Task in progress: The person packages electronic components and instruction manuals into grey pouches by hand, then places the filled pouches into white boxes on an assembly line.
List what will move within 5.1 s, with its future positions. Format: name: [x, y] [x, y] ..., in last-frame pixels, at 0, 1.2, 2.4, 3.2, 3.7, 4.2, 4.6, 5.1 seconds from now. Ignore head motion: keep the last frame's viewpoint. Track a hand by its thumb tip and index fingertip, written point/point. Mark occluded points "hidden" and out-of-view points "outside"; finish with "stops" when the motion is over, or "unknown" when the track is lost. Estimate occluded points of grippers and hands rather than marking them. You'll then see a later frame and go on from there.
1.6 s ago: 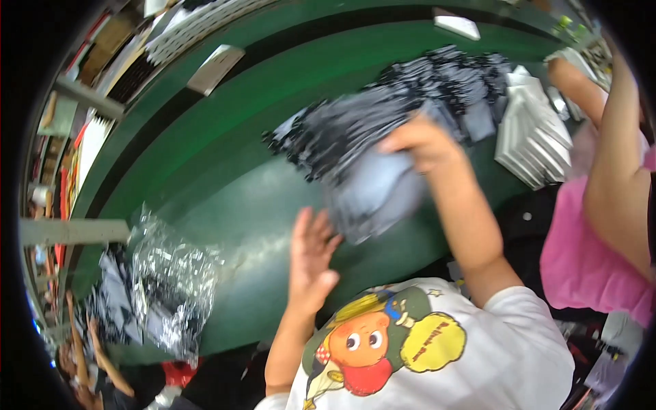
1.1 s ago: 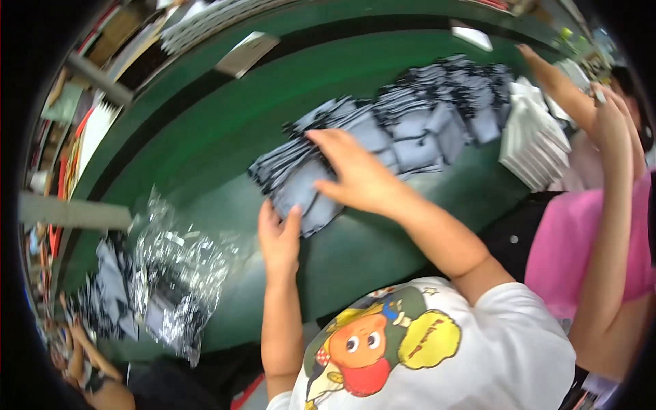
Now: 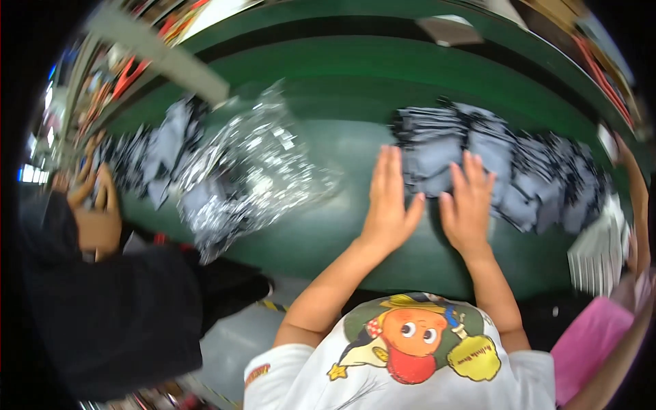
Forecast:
clear plastic bag: [251, 174] [258, 185] [239, 190] [285, 214] [299, 236] [299, 236] [310, 238] [345, 249]
stack of grey drawstring pouches: [213, 200] [213, 200] [253, 150] [180, 176] [188, 198] [189, 227] stops
left hand: [418, 201]/[397, 158] [205, 238]/[205, 231] [179, 243]/[185, 241] [230, 253]/[224, 249] [192, 232]/[185, 226] [199, 252]/[188, 256] [227, 276]/[221, 270] [251, 276]/[249, 267]
right hand: [442, 196]/[451, 164] [298, 167]/[293, 161] [250, 150]/[241, 138] [180, 167]/[190, 176] [212, 172]/[219, 170] [375, 222]/[365, 226] [324, 241]/[309, 229] [357, 243]/[352, 225]

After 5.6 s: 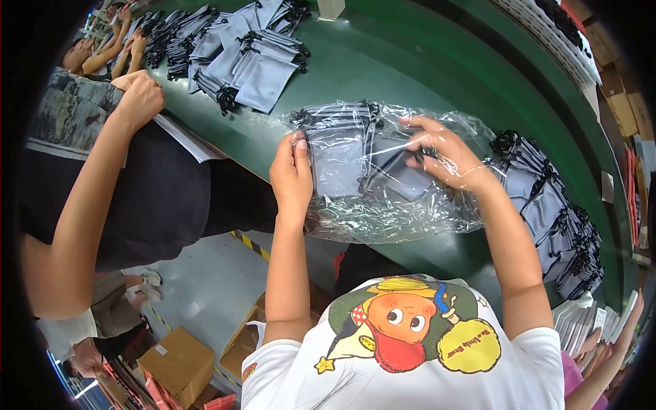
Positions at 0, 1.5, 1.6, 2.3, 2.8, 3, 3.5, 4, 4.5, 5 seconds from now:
clear plastic bag: [390, 174] [323, 172] [324, 177] [314, 261] [308, 262] [307, 255] [306, 250] [274, 299] [233, 381] [248, 340]
stack of grey drawstring pouches: [341, 152] [388, 171] [424, 153] [305, 31] [286, 12] [268, 27] [265, 21] stops
left hand: [301, 147]/[300, 140] [237, 163]/[241, 152] [224, 182]/[220, 168] [251, 263]/[242, 248] [262, 271]/[252, 258] [268, 269]/[258, 256] [275, 262]/[264, 248] [285, 293]/[275, 271] [264, 395]/[264, 405] [272, 329]/[272, 325]
right hand: [412, 171]/[410, 156] [407, 171]/[392, 151] [444, 154]/[425, 130] [305, 26]/[304, 27] [282, 9]/[289, 15] [268, 17]/[273, 24] [267, 29]/[271, 28] [301, 79]/[290, 68] [317, 71]/[308, 68] [316, 90]/[305, 90]

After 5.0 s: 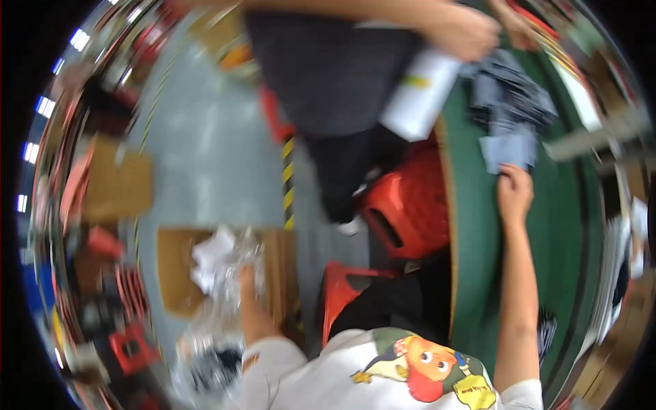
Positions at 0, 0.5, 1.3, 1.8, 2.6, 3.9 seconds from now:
left hand: [246, 269]/[248, 265] [256, 234]/[263, 237] [552, 285]/[544, 292] [557, 277]/[551, 285] [539, 309]/[539, 314] [524, 100]/[506, 79]
right hand: [505, 179]/[502, 170] [499, 182]/[498, 176] [516, 311]/[520, 306] [498, 296]/[499, 297] [487, 322]/[486, 322] [493, 305]/[492, 304]

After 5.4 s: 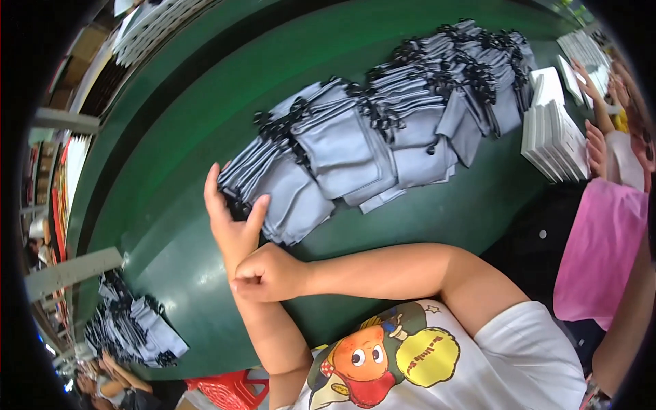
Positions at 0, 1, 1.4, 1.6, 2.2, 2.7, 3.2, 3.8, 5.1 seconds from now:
left hand: [265, 199]/[221, 168] [260, 193]/[224, 165] [263, 188]/[230, 159] [265, 189]/[235, 159] [257, 190]/[233, 164] [251, 199]/[230, 168] [239, 199]/[220, 170] [233, 194]/[216, 167] [238, 189]/[218, 166]
right hand: [239, 283]/[260, 284] [260, 265]/[266, 275] [260, 262]/[265, 272] [259, 262]/[263, 272] [249, 266]/[261, 274] [244, 268]/[256, 271] [240, 272]/[248, 276] [246, 263]/[248, 270] [251, 287]/[248, 297]

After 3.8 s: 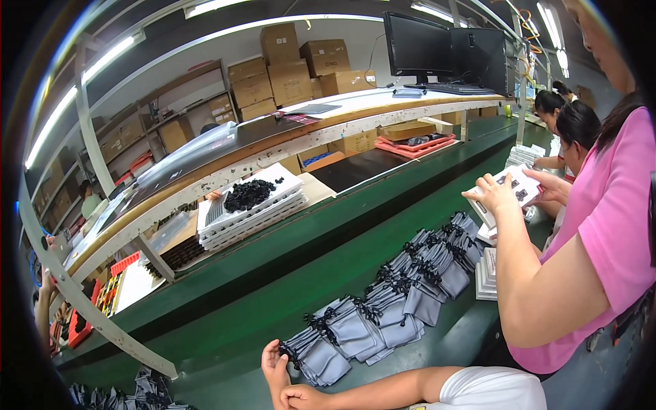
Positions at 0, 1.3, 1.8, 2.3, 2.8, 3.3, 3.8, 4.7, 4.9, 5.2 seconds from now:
single grey drawstring pouch: [313, 109] [313, 109] [309, 111] [323, 94] [262, 309] [260, 327] [285, 56] [480, 129] stops
left hand: [285, 359]/[275, 342] [288, 359]/[275, 342] [291, 357]/[279, 339] [289, 356]/[279, 340] [256, 353]/[261, 294] [225, 330]/[240, 287] [291, 352]/[288, 317] [311, 372]/[310, 358] [314, 382]/[318, 371] [317, 395]/[323, 387]
right hand: [288, 402]/[289, 406] [293, 406]/outside [328, 118]/[318, 95] [346, 83]/[338, 79] [284, 313]/[269, 319] [302, 279]/[293, 289] [310, 55]/[312, 54] [231, 228]/[232, 247] [314, 365]/[285, 388] [367, 389]/outside

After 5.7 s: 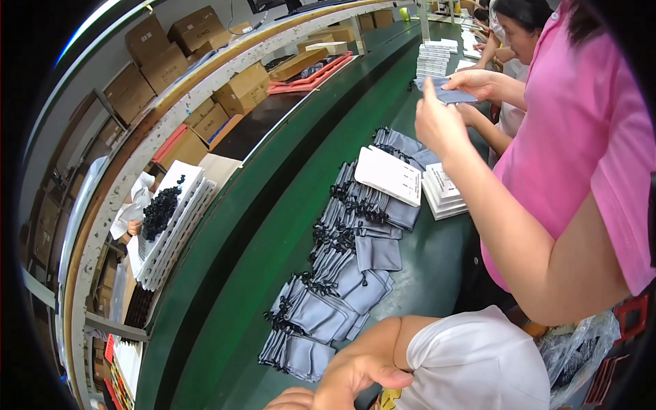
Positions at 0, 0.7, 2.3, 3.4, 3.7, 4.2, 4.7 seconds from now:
left hand: [316, 407]/[322, 401] outside [253, 379]/[252, 368] [252, 379]/[250, 369] [249, 382]/[247, 372] [252, 381]/[249, 372] outside/[253, 385]
right hand: [398, 405]/outside [344, 402]/outside [271, 384]/[278, 390] [275, 392]/[276, 395] [274, 392]/[274, 395] [275, 391]/[275, 394] [274, 408]/outside

